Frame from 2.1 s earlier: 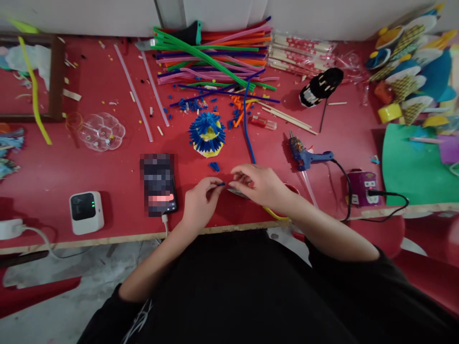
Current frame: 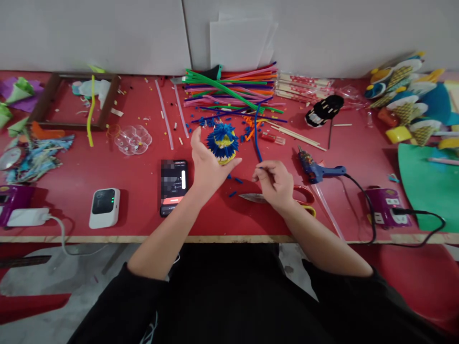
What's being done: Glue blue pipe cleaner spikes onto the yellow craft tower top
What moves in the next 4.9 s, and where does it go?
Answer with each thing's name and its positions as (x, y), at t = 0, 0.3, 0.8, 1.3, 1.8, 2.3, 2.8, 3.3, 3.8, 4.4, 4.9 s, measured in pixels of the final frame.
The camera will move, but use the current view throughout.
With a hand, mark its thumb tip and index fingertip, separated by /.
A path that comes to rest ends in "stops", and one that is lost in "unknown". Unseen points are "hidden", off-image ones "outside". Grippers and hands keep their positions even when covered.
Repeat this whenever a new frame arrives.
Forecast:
blue and yellow spiky craft tower: (223, 143) (222, 143) (229, 146) (246, 169) stops
short blue pipe cleaner piece: hidden hidden hidden (280, 159) (278, 164) (267, 171) stops
left hand: (238, 160)/(200, 128) (237, 163)/(205, 130) (239, 162)/(216, 134) (259, 187)/(235, 155) (250, 188)/(238, 157) (251, 191)/(241, 159) stops
right hand: (258, 170)/(254, 170) (262, 169)/(260, 170) (259, 153)/(258, 156) (283, 157)/(286, 158) (280, 168)/(282, 166) (271, 170)/(269, 170) (270, 170)/(266, 169) (270, 172)/(271, 173) (266, 176)/(264, 172) (261, 178)/(262, 174) (266, 179)/(261, 175)

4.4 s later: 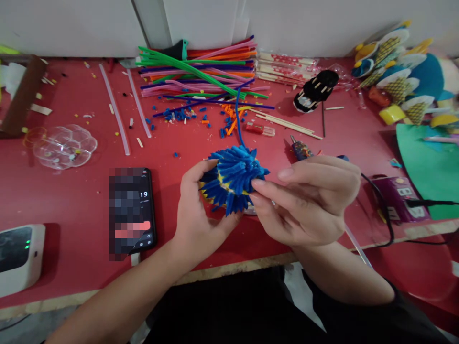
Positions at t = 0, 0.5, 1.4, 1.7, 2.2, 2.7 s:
left hand: (240, 206)/(218, 163) (238, 207)/(219, 163) (237, 203)/(213, 165) (234, 202)/(213, 168) (232, 202)/(215, 169) (238, 203)/(209, 167)
right hand: (252, 191)/(252, 186) (260, 194)/(251, 189) (255, 191)/(255, 196) (253, 192)/(254, 197) (250, 194)/(253, 201) unknown

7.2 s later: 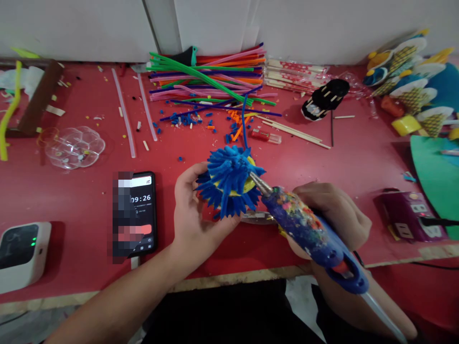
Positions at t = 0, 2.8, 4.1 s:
blue and yellow spiky craft tower: (228, 183) (183, 162) (196, 171)
blue hot glue gun: (305, 226) hidden (363, 206)
left hand: (245, 212)/(214, 172) (212, 180)/(161, 159) (221, 192)/(172, 167)

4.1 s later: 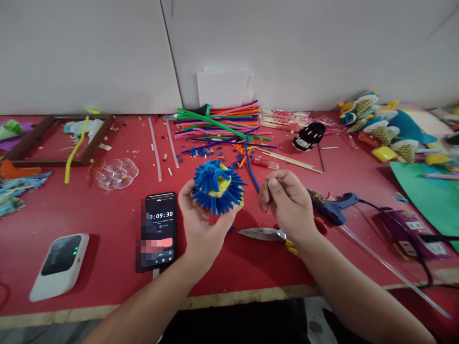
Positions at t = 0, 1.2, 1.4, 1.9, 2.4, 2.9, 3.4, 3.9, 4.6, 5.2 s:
blue and yellow spiky craft tower: (217, 188) (225, 173) (222, 159) (212, 158) (210, 153) (217, 162) (218, 165) (218, 166) (223, 162) (221, 156)
short blue pipe cleaner piece: hidden hidden hidden (296, 114) (283, 126) (270, 129) (259, 145) (258, 148) (284, 151) (280, 166)
left hand: (236, 205)/(200, 185) (236, 202)/(208, 160) (227, 196)/(213, 137) (224, 185)/(201, 138) (218, 181)/(191, 133) (222, 194)/(203, 141) (214, 195)/(204, 143) (216, 194)/(205, 142) (205, 187)/(199, 119) (194, 183)/(194, 115)
right hand: (269, 178)/(269, 182) (363, 110)/(346, 124) unknown

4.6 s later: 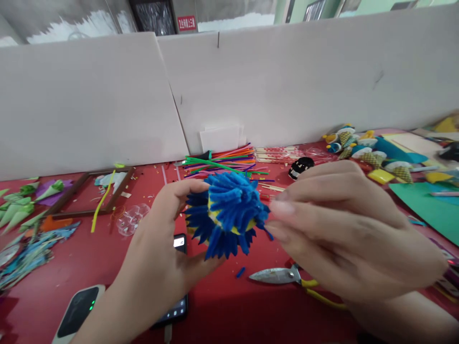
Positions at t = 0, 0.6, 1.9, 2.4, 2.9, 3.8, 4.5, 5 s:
blue and yellow spiky craft tower: (227, 214) (225, 209) (227, 213) (230, 216) (234, 223) (219, 197) (215, 242) (221, 238)
short blue pipe cleaner piece: (264, 212) (263, 223) (260, 229) hidden hidden hidden hidden hidden
short blue pipe cleaner piece: (240, 272) (240, 272) (240, 272) (240, 272) (240, 272) (240, 272) (254, 245) (264, 224)
left hand: (215, 234)/(207, 188) (206, 230)/(204, 188) (206, 231)/(208, 191) (212, 233)/(217, 193) (220, 244)/(226, 197) (221, 228)/(206, 183) (232, 255)/(205, 228) (239, 255)/(210, 225)
right hand: (271, 216)/(265, 216) (268, 224)/(275, 236) (262, 238)/(255, 228) (262, 243)/(248, 229) (248, 297)/(243, 218) (386, 157)/(342, 145) (234, 269)/(227, 270) (269, 219)/(262, 220)

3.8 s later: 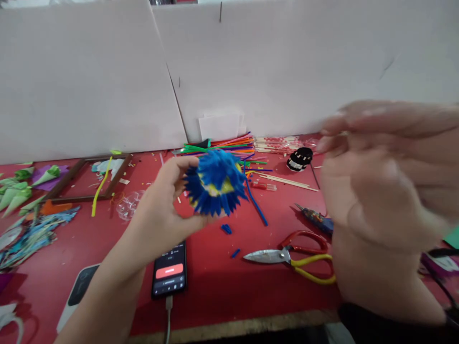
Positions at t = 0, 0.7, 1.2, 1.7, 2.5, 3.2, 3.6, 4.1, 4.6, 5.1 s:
blue and yellow spiky craft tower: (217, 183) (212, 227) (218, 223) (226, 236) (229, 240) (235, 244) (236, 245) stops
short blue pipe cleaner piece: (235, 253) (250, 226) (258, 212) (249, 217) (258, 220) (251, 234) (249, 238) (249, 237) (247, 234) (246, 233)
left hand: (218, 213)/(204, 170) (227, 239)/(202, 215) (235, 238)/(208, 212) (239, 257)/(218, 219) (242, 258)/(223, 225) (240, 265)/(229, 232) (240, 264)/(231, 234) (236, 268)/(232, 233) stops
right hand: (379, 143)/(338, 132) (229, 252)/(223, 253) (264, 206)/(257, 208) (258, 216)/(258, 216) (264, 223)/(267, 220) (258, 236)/(259, 233) (258, 235)/(255, 242) (258, 233)/(253, 241) (253, 234)/(250, 238) (256, 233)/(249, 236)

